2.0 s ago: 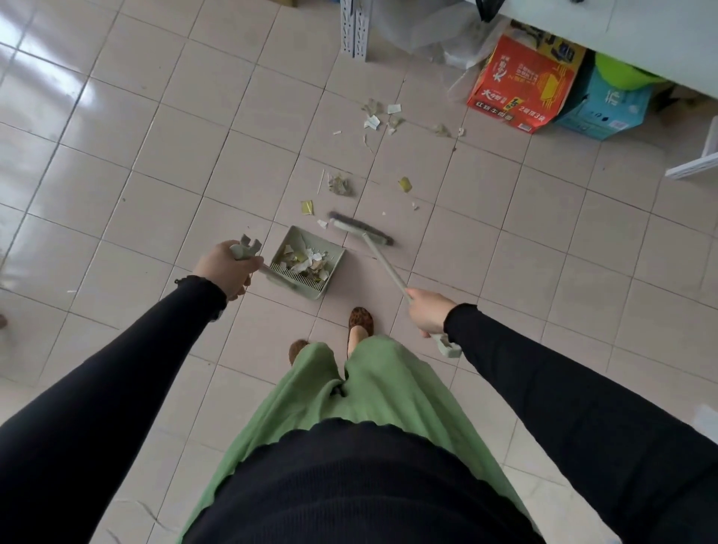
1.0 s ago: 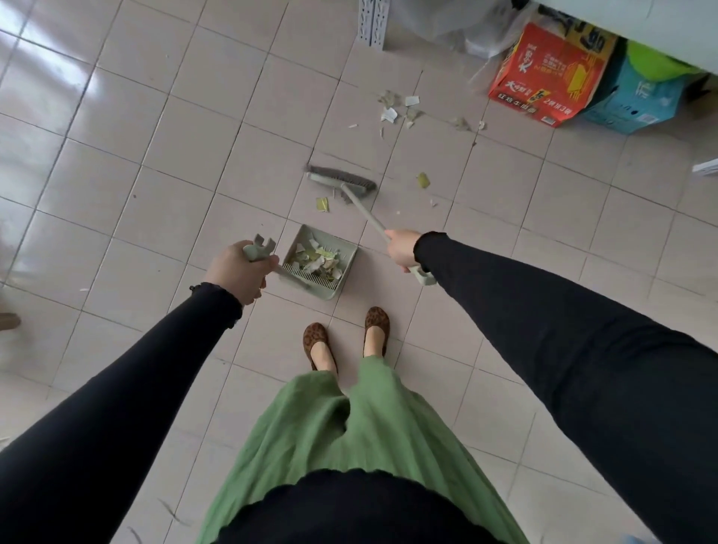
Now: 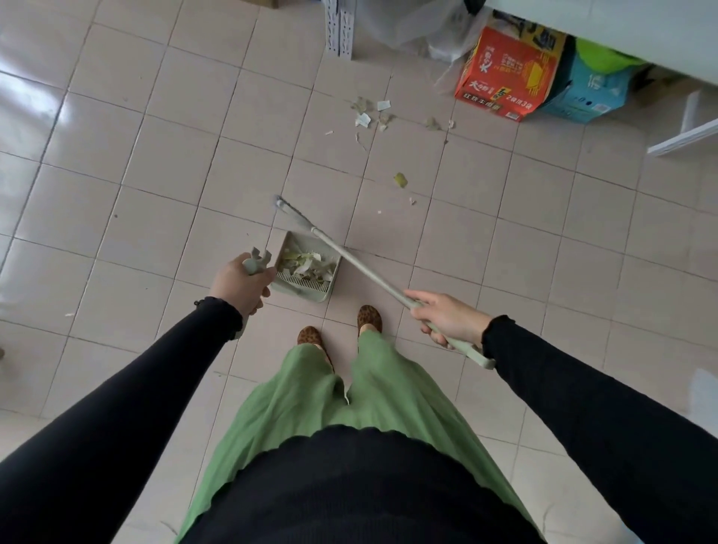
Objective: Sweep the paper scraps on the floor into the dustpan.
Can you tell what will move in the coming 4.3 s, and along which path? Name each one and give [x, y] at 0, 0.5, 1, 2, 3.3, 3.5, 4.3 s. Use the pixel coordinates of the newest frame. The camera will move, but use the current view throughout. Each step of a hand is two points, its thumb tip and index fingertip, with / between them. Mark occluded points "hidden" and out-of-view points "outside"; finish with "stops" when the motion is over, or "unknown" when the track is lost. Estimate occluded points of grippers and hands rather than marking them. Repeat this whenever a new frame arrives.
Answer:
pale green broom: [361, 267] [459, 213] [468, 232] [499, 223] [562, 104] [588, 95] [542, 69]
long-handled pale green dustpan: [304, 269] [352, 239] [398, 217] [423, 202] [498, 97] [502, 96] [464, 99]
left hand: [270, 268]/[269, 268] [314, 247]/[314, 242] [371, 210]/[365, 213] [385, 202]/[381, 199] [478, 83]/[468, 89] [481, 85]/[470, 90] [434, 98]/[421, 99]
right hand: [415, 312]/[405, 290] [486, 271]/[481, 252] [501, 271]/[484, 259] [548, 272]/[530, 253] [613, 124]/[588, 128] [640, 120]/[612, 118] [580, 99]/[560, 95]

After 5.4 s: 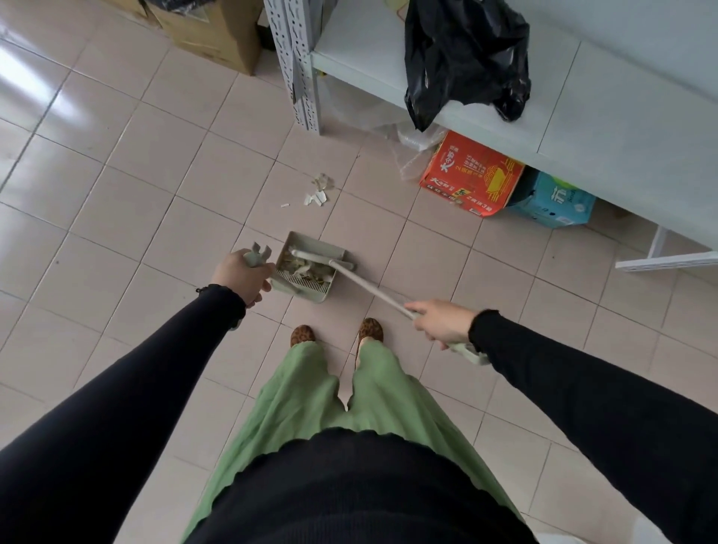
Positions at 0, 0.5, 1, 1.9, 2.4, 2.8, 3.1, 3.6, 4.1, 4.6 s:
pale green broom: [374, 290] [378, 244] [318, 207] [288, 267] [302, 296] [349, 325] [408, 359] [439, 434] outside outside
long-handled pale green dustpan: [306, 269] [292, 265] [258, 244] [238, 264] [231, 278] [252, 321] [276, 386] [284, 524] outside outside
pile of paper scraps: [319, 193] [319, 193] [312, 199] [275, 255] [276, 254] [268, 258] [267, 290] [279, 372] [314, 425] [310, 422]
left hand: [268, 263]/[266, 262] [244, 275]/[244, 270] [201, 240]/[202, 244] [196, 259]/[198, 262] [186, 293]/[188, 287] [207, 370]/[204, 359] [220, 453]/[217, 448] outside outside outside
right hand: [421, 318]/[404, 304] [420, 278]/[409, 258] [335, 239]/[335, 242] [319, 289]/[314, 286] [352, 335]/[342, 311] [398, 369]/[388, 340] [450, 405]/[441, 374] [463, 480]/[459, 444] outside outside

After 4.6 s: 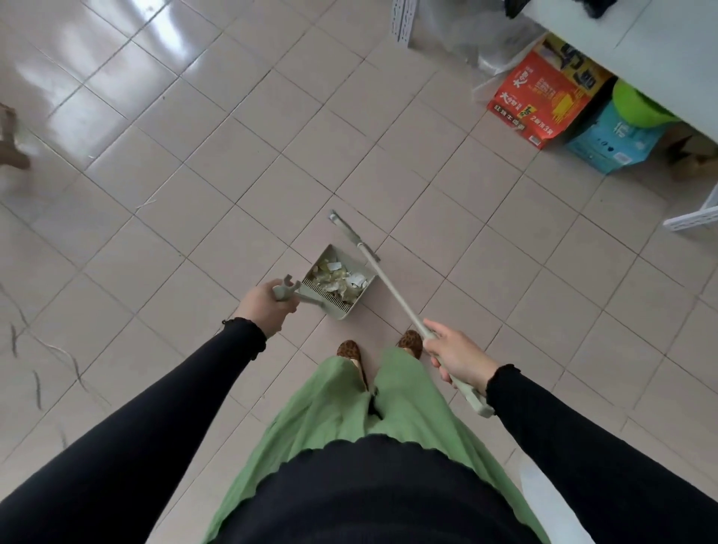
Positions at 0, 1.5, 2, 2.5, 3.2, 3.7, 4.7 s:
pale green broom: [396, 294] [337, 221] [164, 194] [120, 171] [342, 211] [404, 209] [401, 280]
long-handled pale green dustpan: [335, 283] [261, 236] [161, 233] [146, 227] [222, 221] [309, 228] [333, 238]
pile of paper scraps: [339, 279] [264, 232] [163, 229] [147, 218] [225, 218] [313, 225] [335, 235]
left hand: [292, 302]/[294, 300] [202, 259]/[205, 258] [108, 263]/[115, 259] [102, 260]/[104, 261] [183, 243]/[184, 239] [271, 226]/[272, 223] [299, 222]/[294, 223]
right hand: [430, 341]/[425, 318] [370, 264]/[367, 243] [198, 223]/[199, 212] [149, 187]/[154, 181] [388, 245]/[376, 236] [424, 250]/[419, 243] [437, 318]/[425, 302]

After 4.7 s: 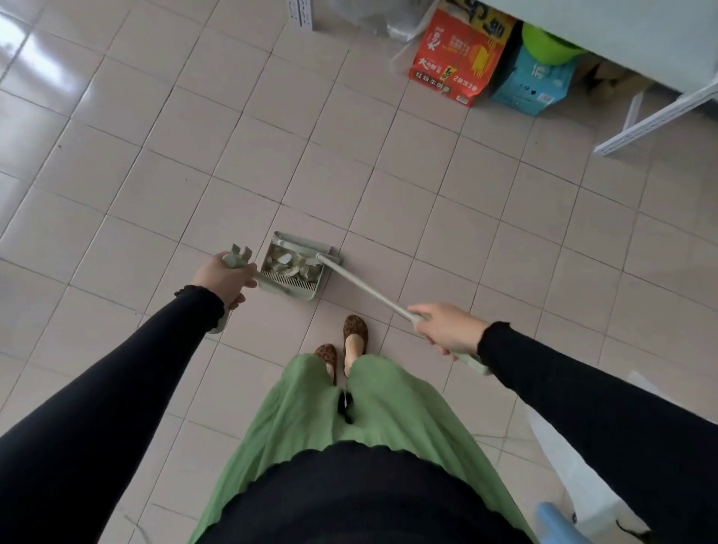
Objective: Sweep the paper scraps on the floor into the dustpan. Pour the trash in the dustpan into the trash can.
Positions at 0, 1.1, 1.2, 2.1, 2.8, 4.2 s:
pale green broom: [376, 294] [638, 289] [669, 287] outside outside outside
long-handled pale green dustpan: [294, 268] [565, 229] [607, 223] outside outside outside
pile of paper scraps: [295, 265] [504, 225] [533, 221] outside outside outside
left hand: [254, 263]/[249, 265] [534, 240]/[525, 228] [576, 232]/[567, 224] outside outside outside
right hand: [421, 324]/[405, 307] [657, 341]/[636, 324] [686, 336]/[663, 324] outside outside outside

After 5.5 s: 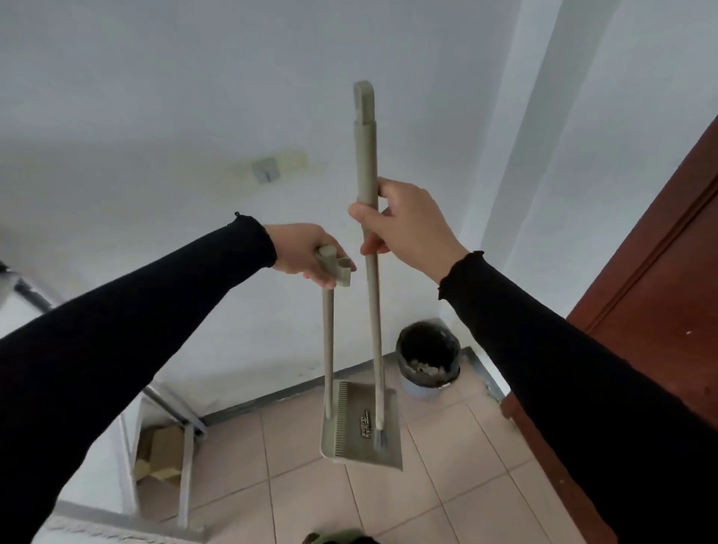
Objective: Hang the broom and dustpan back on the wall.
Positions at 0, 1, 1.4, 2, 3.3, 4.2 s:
pale green broom: [374, 286] [301, 232] [296, 205] [278, 204] [277, 236] [287, 236]
long-handled pale green dustpan: [359, 421] [296, 333] [304, 334] [305, 321] [290, 305] [297, 313]
left hand: [335, 290]/[351, 272] [291, 209]/[303, 203] [272, 192]/[241, 171] [292, 231]/[288, 216] [287, 252]/[284, 240] [292, 250]/[287, 238]
right hand: [354, 206]/[358, 211] [276, 279]/[267, 266] [280, 231]/[280, 236] [283, 250]/[279, 240] [277, 269]/[274, 257] [283, 262]/[282, 256]

